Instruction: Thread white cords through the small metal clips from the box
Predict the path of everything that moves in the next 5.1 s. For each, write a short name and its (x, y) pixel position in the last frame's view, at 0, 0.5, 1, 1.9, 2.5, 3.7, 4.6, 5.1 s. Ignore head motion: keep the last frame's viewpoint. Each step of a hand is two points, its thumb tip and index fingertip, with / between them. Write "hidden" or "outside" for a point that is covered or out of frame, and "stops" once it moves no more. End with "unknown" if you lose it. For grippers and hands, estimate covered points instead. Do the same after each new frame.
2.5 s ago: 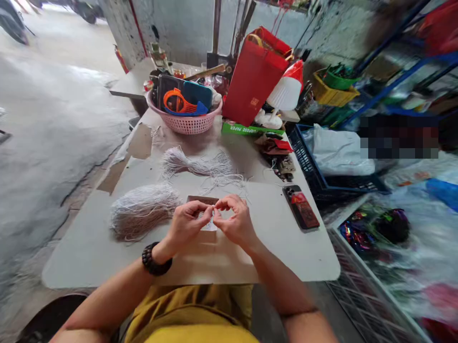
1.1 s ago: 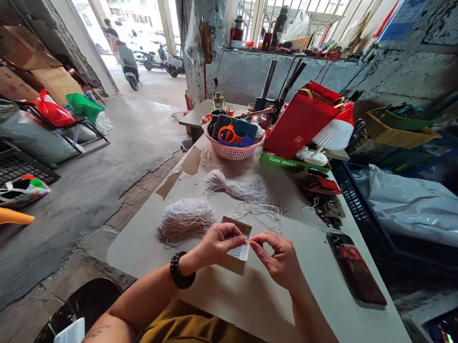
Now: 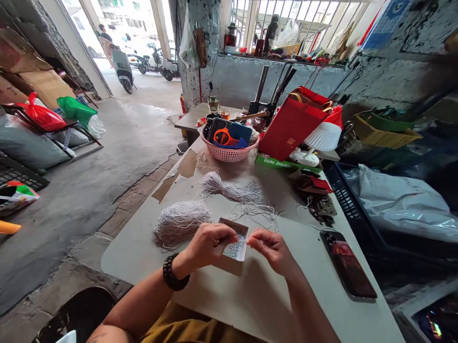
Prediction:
white cord: (243, 240) (195, 203) hidden hidden hidden hidden hidden hidden
white cord: hidden (266, 217) (278, 212) (248, 224) (236, 231) (252, 224) (245, 226) (244, 227)
left hand: (233, 235)/(235, 244) (196, 206)/(197, 199) (229, 243)/(227, 249) (255, 238)/(254, 241) (249, 238)/(253, 260) (228, 237)/(232, 239) (238, 222)/(230, 210) (238, 228)/(232, 215)
right hand: (252, 236)/(249, 243) (272, 219)/(269, 222) (299, 207)/(298, 210) (252, 215)/(248, 218) (244, 238)/(236, 237) (261, 226)/(258, 228) (250, 233)/(247, 237) (247, 233)/(243, 236)

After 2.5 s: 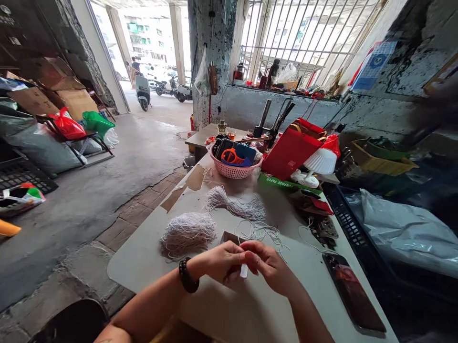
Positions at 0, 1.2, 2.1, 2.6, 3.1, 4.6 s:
white cord: (240, 245) (255, 240) (249, 240) (248, 242) (247, 240) (251, 243)
left hand: (253, 251)/(255, 276) (230, 253)/(234, 255) (243, 236)/(235, 224) (242, 242)/(237, 229) (246, 237)/(243, 233) (245, 238)/(244, 242)
right hand: (248, 252)/(239, 252) (264, 242)/(261, 245) (254, 248)/(250, 252) (251, 247)/(247, 250) (249, 245)/(247, 245) (256, 243)/(256, 245)

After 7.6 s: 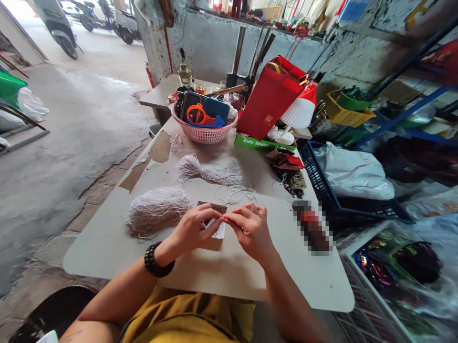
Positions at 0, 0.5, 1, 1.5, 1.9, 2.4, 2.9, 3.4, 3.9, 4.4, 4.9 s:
left hand: (221, 219)/(222, 223) (227, 218)/(222, 222) (223, 211)/(220, 222) (224, 208)/(226, 216) (222, 205)/(222, 212) (221, 212)/(222, 216) (225, 213)/(219, 218) (221, 212)/(223, 213) (227, 212)/(226, 216) (227, 214)/(218, 220) (224, 219)/(216, 222)
right hand: (225, 218)/(221, 218) (224, 219)/(218, 215) (234, 222)/(218, 217) (229, 216)/(219, 213) (226, 211)/(224, 213) (227, 211)/(223, 212) (228, 212)/(225, 209) (225, 211)/(222, 212) (228, 215)/(227, 216) (223, 218)/(222, 216) (224, 217)/(223, 219)

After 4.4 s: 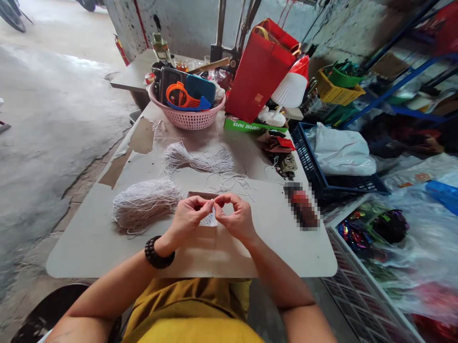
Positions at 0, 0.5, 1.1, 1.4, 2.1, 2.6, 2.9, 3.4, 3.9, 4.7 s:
white cord: (214, 202) (213, 203) (212, 207) (213, 207) (215, 205) (214, 202) (213, 207) (217, 214) (156, 190) hidden
white cord: hidden hidden hidden hidden hidden hidden hidden hidden (231, 185) (243, 183)
left hand: (218, 203)/(210, 209) (216, 207)/(209, 212) (218, 209)/(209, 214) (218, 207)/(209, 213) (217, 206)/(211, 210) (214, 203)/(209, 208) (216, 207)/(212, 213) (214, 210)/(212, 220) (154, 189)/(156, 191) (205, 211)/(202, 216)
right hand: (215, 207)/(214, 205) (216, 206)/(215, 207) (219, 213)/(209, 209) (218, 210)/(210, 209) (219, 206)/(213, 206) (219, 205)/(214, 200) (214, 212)/(208, 208) (220, 213)/(223, 221) (238, 187)/(236, 189) (251, 178)/(252, 180)

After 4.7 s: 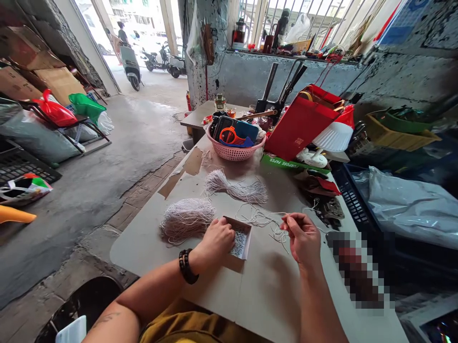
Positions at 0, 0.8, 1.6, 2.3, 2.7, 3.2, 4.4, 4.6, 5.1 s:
white cord: (278, 219) (283, 227) (268, 246) (255, 228) (244, 230) (245, 228) (244, 232) (240, 229) (258, 228)
left hand: (234, 240)/(229, 244) (232, 235)/(232, 237) (236, 223)/(236, 217) (240, 220)/(235, 208) (240, 219)/(233, 207) (239, 220)/(233, 207) (244, 221)/(247, 229) (240, 217)/(239, 222) (224, 202)/(223, 205)
right hand: (288, 216)/(288, 218) (291, 218)/(293, 221) (282, 260)/(275, 257) (258, 231)/(259, 234) (247, 239)/(249, 241) (248, 238)/(250, 239) (244, 234)/(241, 234) (241, 233)/(239, 232) (316, 230)/(313, 244)

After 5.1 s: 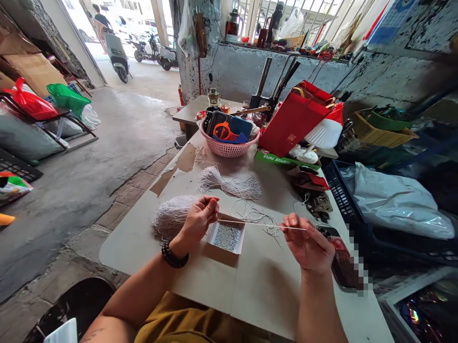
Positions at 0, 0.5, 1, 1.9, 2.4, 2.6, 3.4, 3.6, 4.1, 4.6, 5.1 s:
white cord: (252, 224) (244, 224) (241, 227) (244, 230) (239, 237) (239, 237) (244, 234) (244, 232) (242, 232) (240, 235) (237, 235)
left hand: (218, 199)/(217, 202) (239, 222)/(240, 222) (239, 227)/(240, 225) (242, 231)/(242, 233) (243, 242)/(240, 246) (243, 242)/(240, 247) (245, 234)/(244, 237) (246, 232)/(242, 237) (244, 234)/(240, 236) (244, 236)/(237, 240) (242, 240)/(234, 248)
right hand: (307, 224)/(304, 237) (248, 228)/(248, 221) (242, 231)/(239, 233) (247, 229)/(242, 220) (243, 241)/(236, 236) (243, 241)/(236, 237) (249, 232)/(240, 230) (250, 232)/(241, 230) (245, 236)/(238, 225) (244, 237)/(236, 232) (243, 242)/(233, 237)

